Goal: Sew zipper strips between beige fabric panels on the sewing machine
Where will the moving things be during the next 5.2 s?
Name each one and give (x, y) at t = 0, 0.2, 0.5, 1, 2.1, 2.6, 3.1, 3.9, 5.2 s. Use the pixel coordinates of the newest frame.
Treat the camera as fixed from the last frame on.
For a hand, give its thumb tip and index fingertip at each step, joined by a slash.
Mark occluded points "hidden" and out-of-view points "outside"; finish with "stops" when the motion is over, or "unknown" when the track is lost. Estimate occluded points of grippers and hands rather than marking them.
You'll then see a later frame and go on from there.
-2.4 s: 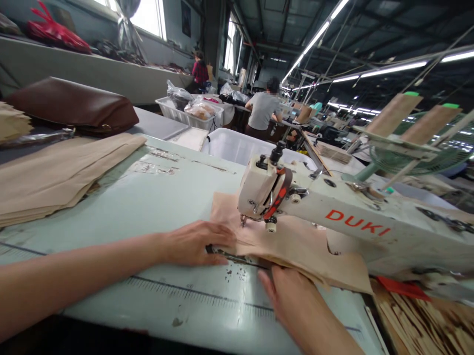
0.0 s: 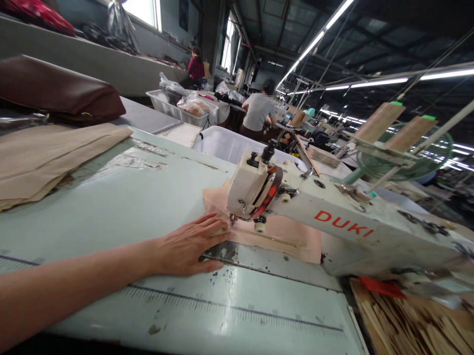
beige fabric panel with zipper: (270, 233) (274, 231) (272, 231) (273, 232) (294, 298) (269, 320) (271, 324) (274, 336) (264, 266)
left hand: (222, 266)/(240, 238) (222, 267)/(241, 239) (222, 267)/(239, 239) (224, 264)/(240, 233) outside/(205, 354) outside (190, 349)/outside (198, 351)/outside (212, 298)/(236, 249)

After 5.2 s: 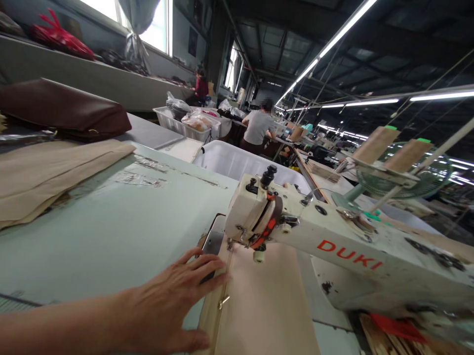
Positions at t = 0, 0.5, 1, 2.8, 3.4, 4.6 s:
beige fabric panel with zipper: (263, 301) (260, 299) (265, 306) (257, 309) (265, 283) (265, 271)
left hand: (204, 342)/(232, 279) (213, 303)/(233, 272) outside/(221, 337) outside/(227, 313) (206, 345)/(233, 288) (217, 313)/(239, 258)

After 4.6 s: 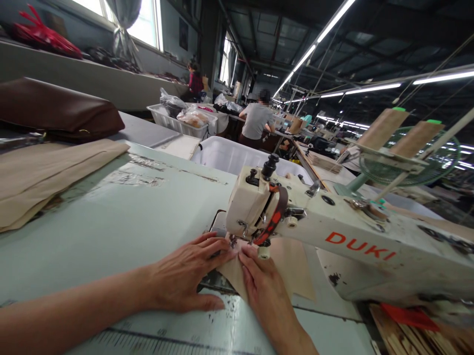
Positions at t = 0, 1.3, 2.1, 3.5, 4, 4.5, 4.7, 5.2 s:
beige fabric panel with zipper: (270, 266) (268, 338) (260, 329) (240, 328) (236, 328) (232, 332) (253, 328) (239, 328)
left hand: (222, 312)/(243, 255) (214, 305)/(237, 263) (211, 305)/(235, 261) (209, 306)/(227, 265) (207, 302)/(225, 263) (208, 300)/(222, 265) (212, 291)/(223, 266) (215, 287)/(229, 265)
right hand: (249, 267)/(236, 251) (237, 272)/(238, 248) (263, 289)/(258, 266) (309, 233)/(311, 233) (289, 230)/(297, 227) (298, 236)/(304, 231) (290, 255)/(299, 253) (294, 238)/(295, 232)

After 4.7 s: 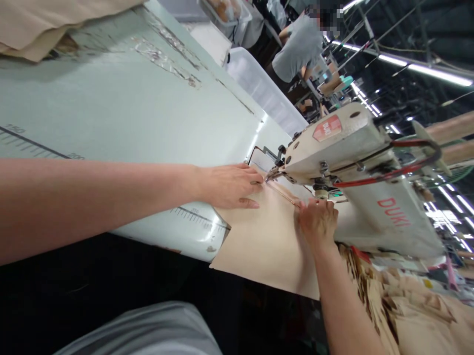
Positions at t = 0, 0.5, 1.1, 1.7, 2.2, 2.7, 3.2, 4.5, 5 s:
beige fabric panel with zipper: (270, 237) (273, 234) (275, 236) (277, 235) (272, 238) (272, 239) (273, 237) (292, 220) (287, 224)
left hand: (258, 208)/(263, 194) (259, 206)/(268, 195) (258, 207)/(266, 195) (258, 206)/(266, 195) (255, 205)/(263, 195) (255, 205)/(261, 192) (258, 205)/(270, 194) (256, 209)/(287, 190) unknown
right hand: (305, 204)/(311, 204) (308, 193)/(308, 189) (320, 195)/(322, 193) (322, 194)/(322, 192) (321, 192)/(327, 191) (322, 191)/(326, 192) (280, 216)/(280, 200) (272, 200)/(270, 184) (271, 199)/(273, 181)

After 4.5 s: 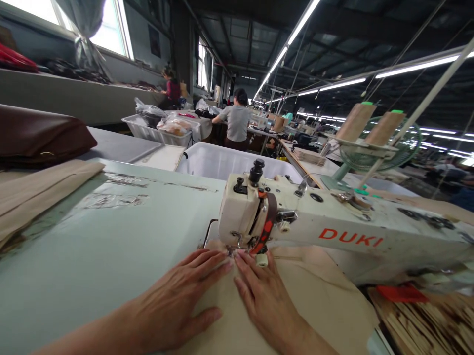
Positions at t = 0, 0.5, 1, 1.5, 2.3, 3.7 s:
beige fabric panel with zipper: (267, 301) (269, 308) (279, 323) outside outside outside
pink thread snips: outside outside outside outside hidden (376, 285)
right hand: (238, 281)/(232, 259) (237, 278)/(233, 254) (237, 278)/(235, 256) (231, 341)/(229, 307) unknown

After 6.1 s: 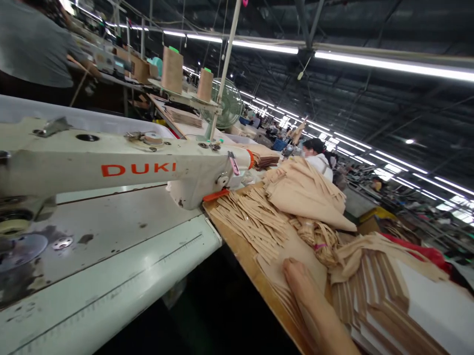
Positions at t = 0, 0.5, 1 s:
plain beige fabric panel: (296, 271) (299, 283) (153, 271)
right hand: (289, 274)/(285, 277) (314, 262)/(306, 267) (76, 314)/(66, 291)

